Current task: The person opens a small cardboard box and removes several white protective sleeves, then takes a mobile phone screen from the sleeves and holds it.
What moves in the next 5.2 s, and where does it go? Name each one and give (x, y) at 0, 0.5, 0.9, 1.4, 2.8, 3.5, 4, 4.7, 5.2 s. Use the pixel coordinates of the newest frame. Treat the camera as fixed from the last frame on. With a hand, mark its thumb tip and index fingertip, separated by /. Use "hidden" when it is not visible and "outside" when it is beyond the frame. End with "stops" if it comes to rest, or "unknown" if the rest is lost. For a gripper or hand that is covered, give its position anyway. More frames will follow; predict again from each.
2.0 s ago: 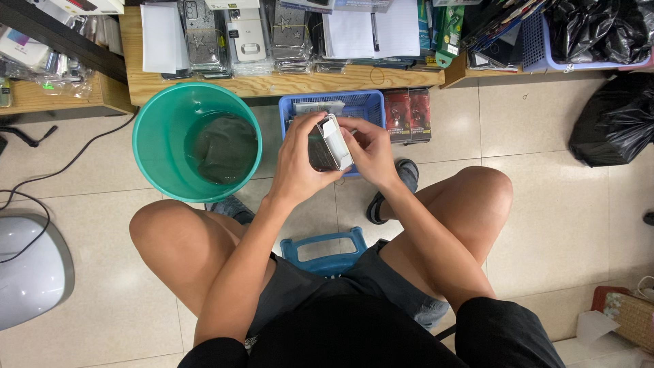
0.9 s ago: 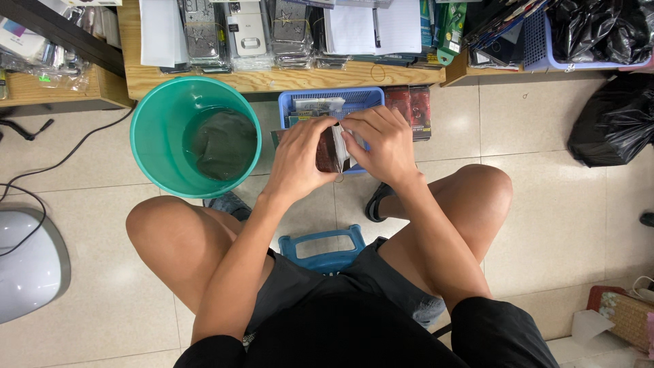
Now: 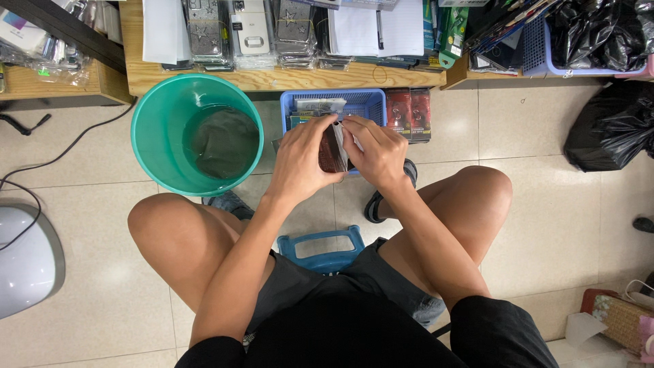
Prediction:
red cardboard box: (330, 149) (330, 151) (336, 156) (337, 157) (321, 129) (306, 142) (334, 98) (327, 108) (311, 104)
left hand: (341, 174)/(336, 114) (337, 173)/(335, 118) (339, 182)/(342, 122) (341, 190)/(347, 125) (345, 159)/(306, 93) (324, 154)/(332, 118) (350, 139)/(307, 105) (351, 144)/(335, 114) (345, 140)/(330, 117)
right hand: (347, 128)/(343, 125) (343, 132)/(341, 125) (350, 135)/(353, 132) (350, 129)/(349, 123) (348, 150)/(353, 155) (325, 144)/(333, 111) (380, 101)/(385, 88) (371, 108)/(362, 93) (361, 107)/(360, 96)

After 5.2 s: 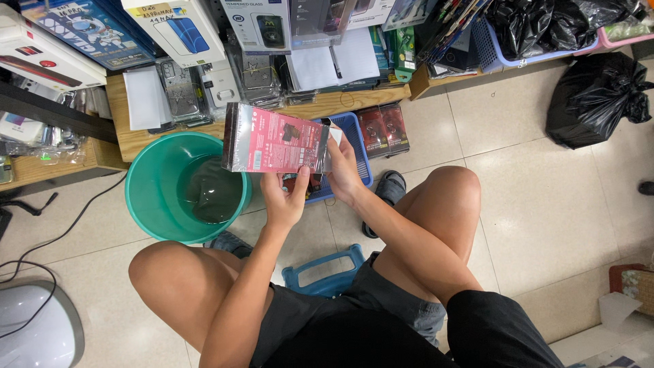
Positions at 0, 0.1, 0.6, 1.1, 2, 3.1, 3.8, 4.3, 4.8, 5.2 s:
red cardboard box: (277, 141) (275, 141) (267, 142) (239, 132) (220, 140) (225, 149) (216, 148) (215, 147) (223, 135) (156, 140)
stack of white sleeves: (334, 137) (331, 142) (328, 149) (324, 148) (329, 115) (248, 213) (273, 189) (274, 186) (300, 193) (297, 155)
left hand: (309, 168)/(292, 150) (307, 168)/(289, 149) (310, 168)/(287, 140) (279, 154)/(253, 131) (204, 150)/(231, 145) (231, 160)/(242, 165) (212, 162)/(229, 156) (215, 161)/(235, 164) (245, 168)/(243, 143) (178, 151)/(178, 137)
right hand: (326, 134)/(324, 124) (325, 133)/(320, 127) (315, 138)/(319, 137) (319, 143)/(320, 123) (352, 116)/(353, 115) (280, 229)/(268, 227) (289, 196)/(291, 183) (303, 173)/(301, 159) (298, 162)/(296, 165) (293, 155)/(299, 143)

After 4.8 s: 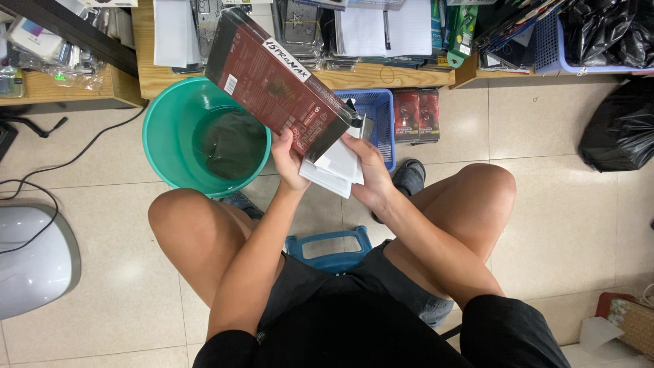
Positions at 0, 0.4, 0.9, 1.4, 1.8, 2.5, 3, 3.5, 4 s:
red cardboard box: (279, 87) (205, 77) (227, 81) (299, 97) (399, 91) (371, 125) (364, 128) stops
stack of white sleeves: (335, 166) (331, 124) (321, 140) (326, 123) (326, 123) (326, 123) (317, 124) (321, 123) (311, 120)
left hand: (283, 128)/(284, 100) (218, 96)/(217, 80) (227, 100)/(250, 102) (284, 106)/(304, 104) (327, 112)/(358, 129) (329, 115)/(333, 116) (309, 117)/(315, 117) (304, 122)/(310, 118) (303, 123)/(300, 114)
right hand: (340, 132)/(335, 136) (327, 124)/(335, 111) (321, 141)/(334, 135) (322, 104)/(348, 45) (402, 99)/(402, 95) (380, 134)/(382, 135) (324, 151)/(339, 137) (333, 148)/(339, 142) (323, 143)/(329, 140)

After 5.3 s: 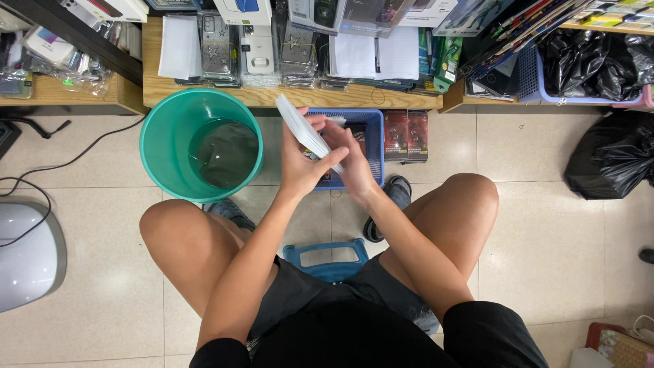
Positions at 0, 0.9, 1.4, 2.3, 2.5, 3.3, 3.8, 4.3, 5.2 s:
stack of white sleeves: (308, 133) (304, 152) (304, 150) (304, 140) stops
single white sleeve: hidden hidden (304, 151) (315, 138) (322, 145) (335, 136) (332, 143) (347, 163) (318, 117)
black phone screen glass: hidden hidden hidden hidden hidden (358, 129) (360, 126) (389, 132) (346, 130)
left hand: (348, 154)/(304, 108) (285, 129)/(267, 115) (299, 139)/(282, 123) (324, 131)/(294, 114) (332, 133)/(318, 116) (343, 156)/(337, 111) (336, 164)/(324, 121) (356, 189)/(350, 140) (313, 121)/(322, 110)
right hand: (349, 128)/(326, 120) (312, 166)/(320, 167) (312, 171)/(316, 170) (334, 157)/(339, 160) (328, 186)/(336, 168) (373, 130)/(368, 128) (384, 117)/(379, 124) (399, 159)/(379, 104) (369, 120)/(328, 124)

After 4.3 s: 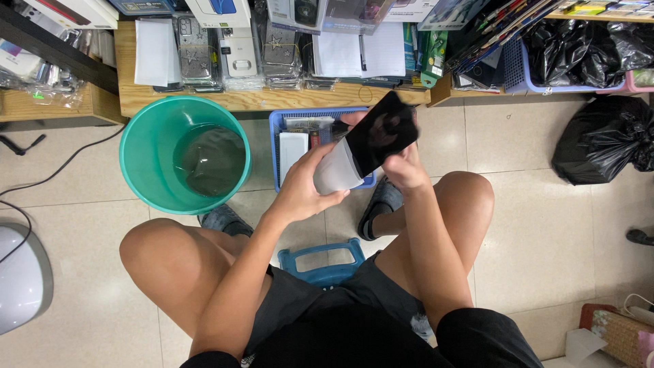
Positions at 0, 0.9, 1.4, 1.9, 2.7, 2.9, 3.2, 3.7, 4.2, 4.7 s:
single white sleeve: (336, 170) (303, 123) (298, 125) (307, 127) (304, 127) (304, 124) (304, 124) (295, 126) (308, 118) (295, 126)
black phone screen glass: (378, 137) (333, 136) (326, 138) (336, 137) (329, 146) (329, 144) (330, 145) (340, 121) (328, 126) (320, 131)
left hand: (347, 196)/(338, 146) (299, 129)/(307, 116) (302, 132)/(302, 119) (324, 148)/(312, 116) (307, 137)/(308, 127) (312, 137)/(311, 128) (311, 139)/(312, 129) (285, 126)/(252, 103) (305, 130)/(305, 118) (293, 129)/(294, 118)
right hand: (389, 166)/(366, 109) (357, 125)/(315, 131) (350, 128)/(309, 137) (362, 126)/(317, 144) (353, 130)/(309, 149) (351, 128)/(308, 148) (352, 130)/(308, 142) (362, 127)/(324, 128) (316, 151)/(350, 111) (343, 141)/(338, 121)

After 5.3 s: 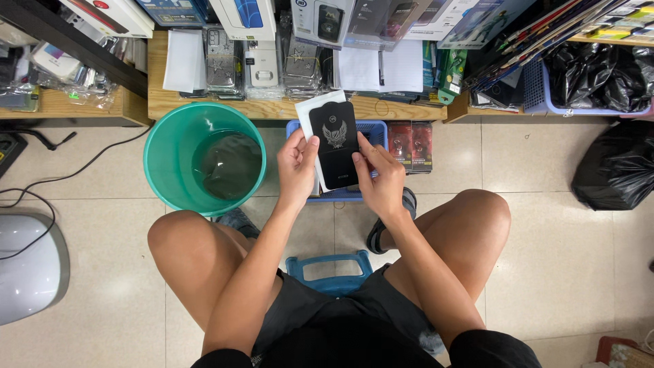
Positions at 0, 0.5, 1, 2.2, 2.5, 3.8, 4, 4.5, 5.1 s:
single white sleeve: (314, 135) (326, 148) (331, 155) (335, 160) (336, 167) (334, 188) (340, 192) (342, 199) (342, 200)
black phone screen glass: (336, 145) (347, 144) (408, 142) (409, 148) (388, 153) (432, 137) (420, 138) (402, 146) (400, 146)
left hand: (317, 136)/(317, 122) (335, 145)/(328, 138) (330, 144)/(329, 147) (339, 154)/(334, 154) (343, 163)/(339, 159) (347, 162)/(340, 174) (352, 172)/(345, 182) (356, 181)/(347, 192) (360, 184)/(353, 194)
right hand: (358, 154)/(357, 136) (337, 169)/(362, 130) (436, 140)/(390, 127) (452, 132)/(382, 124) (424, 135)/(366, 131) (480, 135)/(407, 114) (468, 138)/(394, 118) (444, 136)/(370, 130) (440, 132)/(368, 130)

